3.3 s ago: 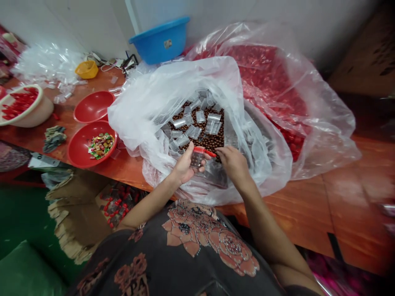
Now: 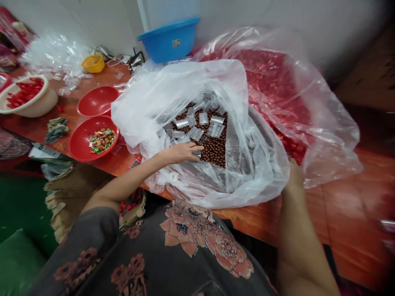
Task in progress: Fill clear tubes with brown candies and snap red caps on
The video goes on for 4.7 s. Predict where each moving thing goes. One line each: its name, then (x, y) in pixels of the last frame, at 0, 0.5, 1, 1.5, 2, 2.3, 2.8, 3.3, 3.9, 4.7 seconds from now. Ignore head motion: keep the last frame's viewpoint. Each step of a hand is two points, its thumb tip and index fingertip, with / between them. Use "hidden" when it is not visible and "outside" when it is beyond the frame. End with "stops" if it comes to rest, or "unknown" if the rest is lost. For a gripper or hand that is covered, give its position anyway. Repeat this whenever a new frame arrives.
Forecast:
clear candy tube: (196, 153) (194, 155) (209, 156) (210, 152) (205, 153) (211, 162) (215, 168) stops
red flip cap: hidden hidden hidden (301, 168) (333, 163) (249, 157) (236, 162) (217, 159) stops
left hand: (189, 156)/(198, 161) (193, 157)/(195, 153) (210, 160)/(208, 156) (211, 155)/(210, 150) (204, 156)/(203, 154) (211, 166)/(212, 162) (212, 172)/(214, 166) (216, 175)/(217, 169) (213, 170)/(218, 164) (210, 168)/(216, 164)

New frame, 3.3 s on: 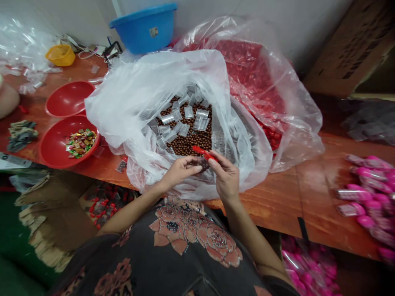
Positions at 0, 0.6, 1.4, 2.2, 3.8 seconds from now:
clear candy tube: (203, 164) (204, 161) (202, 163) (200, 164) (189, 175)
red flip cap: (204, 153) (205, 151) (202, 152) (200, 155) (189, 166)
left hand: (204, 169)/(205, 163) (201, 164)/(205, 157) (197, 162)/(203, 157) (199, 164)/(203, 160) (187, 159)/(194, 154)
right hand: (210, 160)/(211, 150) (210, 161)/(210, 151) (210, 160)/(207, 151) (206, 165)/(206, 156) (183, 181)/(187, 161)

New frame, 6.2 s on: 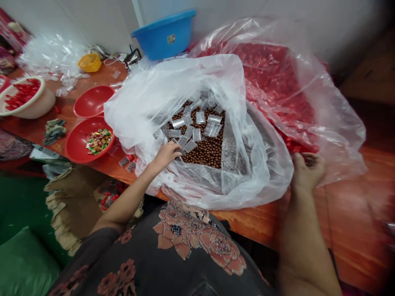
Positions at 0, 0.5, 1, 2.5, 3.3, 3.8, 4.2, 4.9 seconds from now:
clear candy tube: (177, 149) (201, 159) (205, 154) (204, 162) (200, 167) (201, 168) (200, 166) (197, 170)
red flip cap: hidden (326, 174) (257, 175) (224, 159) (220, 163) (212, 162) (211, 165) (202, 163)
left hand: (181, 153)/(182, 150) (204, 158)/(204, 158) (211, 158)/(210, 150) (201, 166)/(204, 157) (198, 169)/(201, 160) stops
right hand: (295, 157)/(304, 156) (313, 179)/(328, 182) (252, 179)/(271, 163) (225, 155)/(219, 152) (221, 160)/(216, 156) (216, 161)/(214, 159) (214, 160)/(210, 156) (200, 176)/(199, 159)

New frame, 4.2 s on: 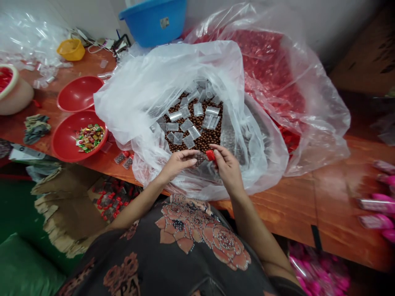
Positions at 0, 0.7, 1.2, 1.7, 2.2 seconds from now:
clear candy tube: (201, 158) (198, 162) (198, 167) (195, 169) (195, 170)
red flip cap: (212, 156) (203, 155) (201, 158) (200, 159) (197, 160)
left hand: (197, 161)/(200, 152) (198, 162)/(201, 154) (198, 154)/(202, 152) (192, 146)/(209, 157) (196, 150)/(199, 162)
right hand: (215, 152)/(210, 147) (201, 168)/(200, 151) (195, 174)/(198, 156) (204, 164)/(205, 155) (190, 178)/(194, 156)

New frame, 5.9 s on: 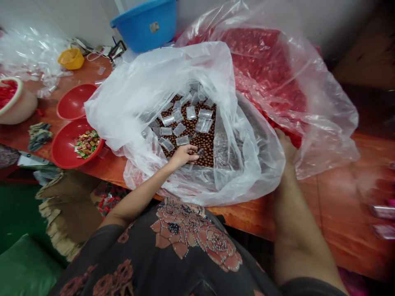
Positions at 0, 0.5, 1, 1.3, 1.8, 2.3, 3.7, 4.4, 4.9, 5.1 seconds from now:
clear candy tube: (199, 153) (196, 149) (189, 151) (187, 154) (188, 157) (192, 159) (191, 154) (201, 152) (197, 153) (195, 156)
red flip cap: hidden hidden hidden (334, 148) (216, 150) (208, 152) (217, 152) (229, 157) (225, 157) (219, 158)
left hand: (201, 157)/(198, 149) (196, 152)/(196, 145) (188, 154)/(188, 148) (185, 157)/(184, 150) (188, 164)/(189, 152) (194, 168)/(197, 154) (190, 158)/(192, 152) (202, 155)/(200, 151) (196, 157)/(195, 152) (194, 159)/(193, 153)

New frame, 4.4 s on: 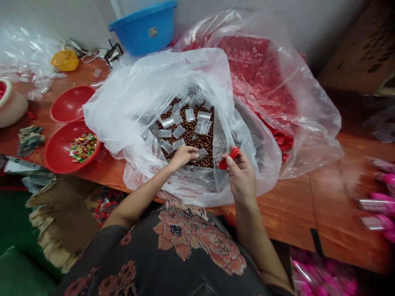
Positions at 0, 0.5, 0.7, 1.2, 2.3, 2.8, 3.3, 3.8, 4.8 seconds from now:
clear candy tube: (201, 154) (198, 155) (196, 157) (196, 157) (194, 169) (187, 159) (194, 161) (198, 165) (196, 169)
red flip cap: (229, 158) (225, 158) (220, 158) (214, 155) (216, 178) (216, 162) (201, 155) (201, 159) (197, 160)
left hand: (202, 157)/(200, 152) (197, 158)/(195, 153) (195, 160)/(193, 154) (194, 163)/(196, 153) (188, 174)/(197, 163) (184, 168)/(188, 155) (192, 167)/(195, 156) (193, 169)/(195, 158) (192, 162)/(196, 153)
right hand: (228, 157)/(231, 146) (224, 157)/(227, 148) (218, 157)/(220, 147) (219, 150)/(226, 149) (198, 173)/(200, 165) (219, 151)/(214, 147) (205, 160)/(205, 151) (206, 163)/(200, 155) (193, 177)/(196, 156)

